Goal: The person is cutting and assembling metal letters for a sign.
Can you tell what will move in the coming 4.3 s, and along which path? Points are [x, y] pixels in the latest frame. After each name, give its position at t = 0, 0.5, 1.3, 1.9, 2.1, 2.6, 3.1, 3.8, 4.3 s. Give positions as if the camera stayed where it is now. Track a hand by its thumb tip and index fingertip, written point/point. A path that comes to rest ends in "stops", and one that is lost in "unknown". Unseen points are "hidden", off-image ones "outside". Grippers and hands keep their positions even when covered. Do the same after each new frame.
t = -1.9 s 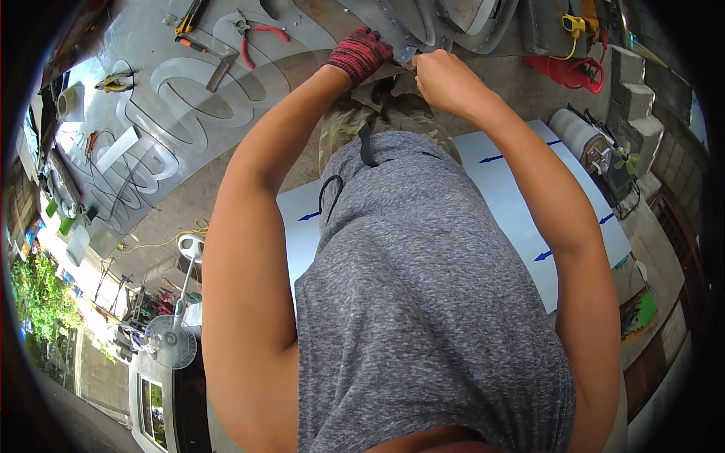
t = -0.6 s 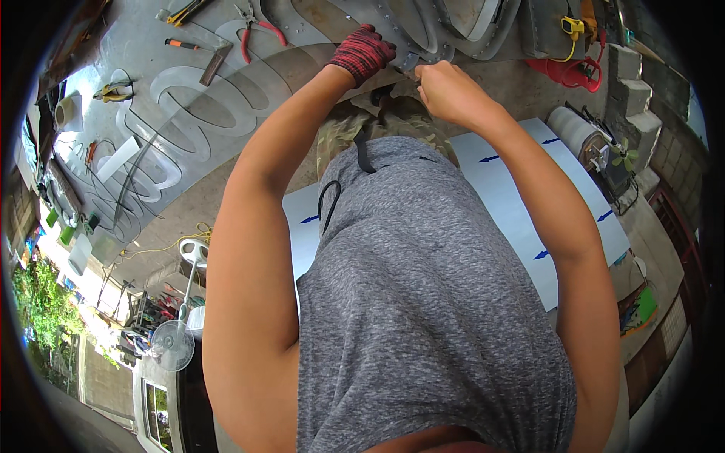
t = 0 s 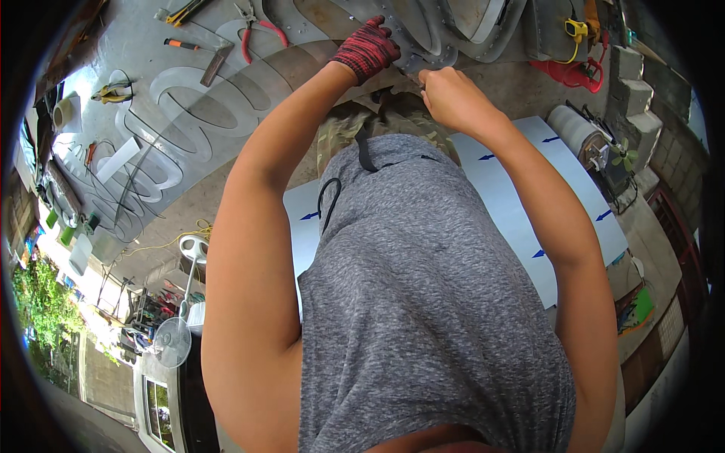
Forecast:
left hand: [385, 59]/[387, 55] [387, 58]/[388, 56] [370, 47]/[374, 41] [367, 48]/[368, 42] [379, 49]/[383, 43] [379, 56]/[381, 51] [381, 59]/[387, 52] [392, 70]/[395, 58] [401, 60]/[397, 52]

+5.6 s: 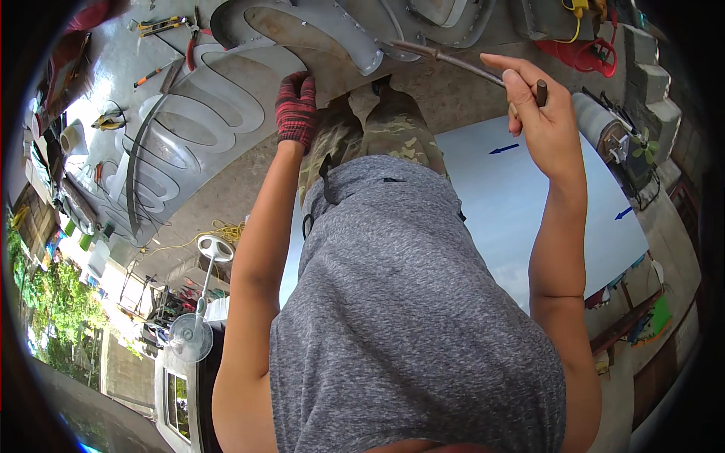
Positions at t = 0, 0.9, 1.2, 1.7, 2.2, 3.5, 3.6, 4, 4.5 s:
L-shaped metal rod tool: [470, 68] [421, 10] hidden hidden hidden outside stops
long curved metal strip: [164, 96] [164, 96] [177, 81] [210, 53] [192, 68] [189, 64] [193, 69] [203, 73] [180, 82]
left hand: [312, 79]/[305, 72] [299, 67]/[303, 48] [327, 51]/[334, 41] [351, 45]/[354, 35] [344, 31]/[348, 24] [346, 32]/[354, 24] [348, 37]/[353, 28] [303, 28]/[294, 15] [203, 23]/[201, 22]
right hand: [500, 74]/[485, 67] [446, 10]/outside [460, 18]/[447, 3] [387, 86]/[392, 68] [382, 79]/[384, 64] [376, 58]/[376, 46] [377, 64]/[375, 47] [411, 86]/[411, 67] [404, 79]/[398, 69]

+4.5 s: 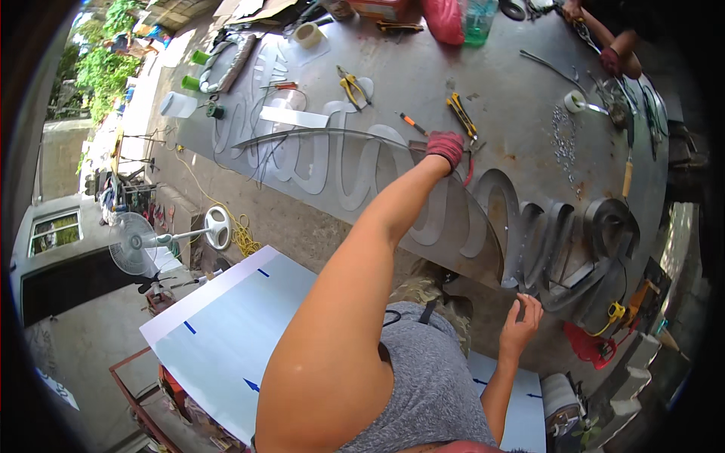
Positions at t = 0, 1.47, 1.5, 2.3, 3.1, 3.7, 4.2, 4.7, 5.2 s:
red-handled pliers: [469, 156] [492, 315] [492, 314] [499, 309] [501, 311] [497, 314] [456, 301] [400, 216] [403, 217]
left hand: [456, 149]/[454, 145] [489, 273]/[506, 266] [488, 274]/[504, 266] [492, 285]/[499, 272] [490, 281]/[497, 277] [493, 280]/[500, 277] [463, 233]/[456, 234] [478, 240]/[468, 237] [486, 253]/[468, 249]
right hand: [518, 304]/[520, 297] [494, 307]/[484, 316] [494, 305]/[485, 315] [501, 294]/[493, 310] [503, 295]/[496, 309] [503, 297]/[494, 312] [463, 314]/[471, 304] [430, 249]/[436, 234] [463, 305]/[465, 301]

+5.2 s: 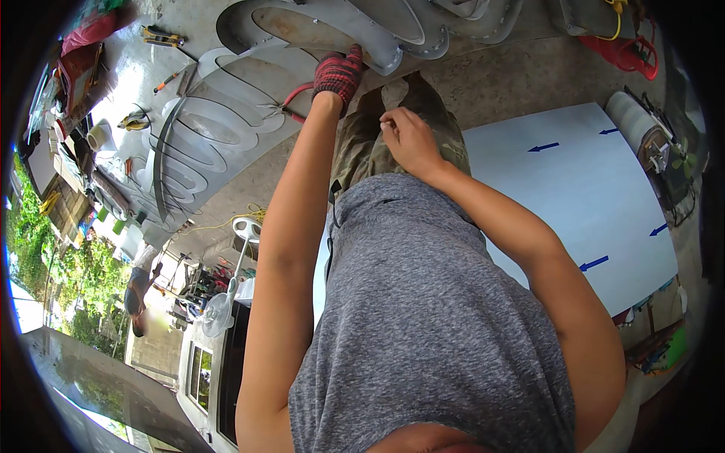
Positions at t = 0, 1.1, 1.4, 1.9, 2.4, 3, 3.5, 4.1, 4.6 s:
long curved metal strip: [193, 72] [186, 98] [180, 122] [155, 175] [144, 181] [155, 105] [187, 82] [176, 96] [177, 97]
left hand: [358, 48]/[345, 62] [376, 38]/[376, 62] [366, 50]/[362, 37] [322, 53]/[321, 41] [304, 39]/[299, 52] [283, 52]/[270, 38] [317, 37]/[320, 15] [326, 36]/[318, 27] [327, 26]/[323, 23]
right hand: [381, 128]/[382, 119] [403, 72]/[406, 77] [413, 61]/[409, 45] [334, 73]/[330, 67] [316, 67]/[315, 62] [337, 54]/[331, 52] [354, 54]/[351, 52] [363, 58]/[359, 57] [366, 57]/[362, 59]

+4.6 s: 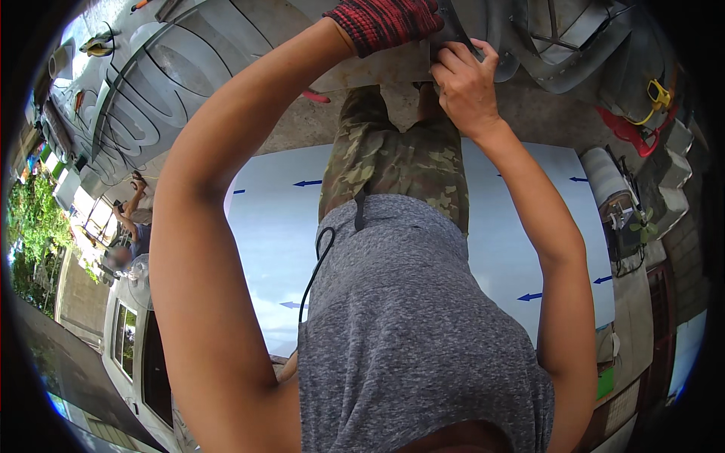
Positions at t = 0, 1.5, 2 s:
long curved metal strip: [198, 23] [131, 96] [132, 99]
left hand: [422, 24]/[418, 19] [398, 24]/[389, 13] [386, 15]/[383, 8]
right hand: [442, 74]/[437, 73] [469, 110]/[455, 95] [456, 112]/[443, 100]

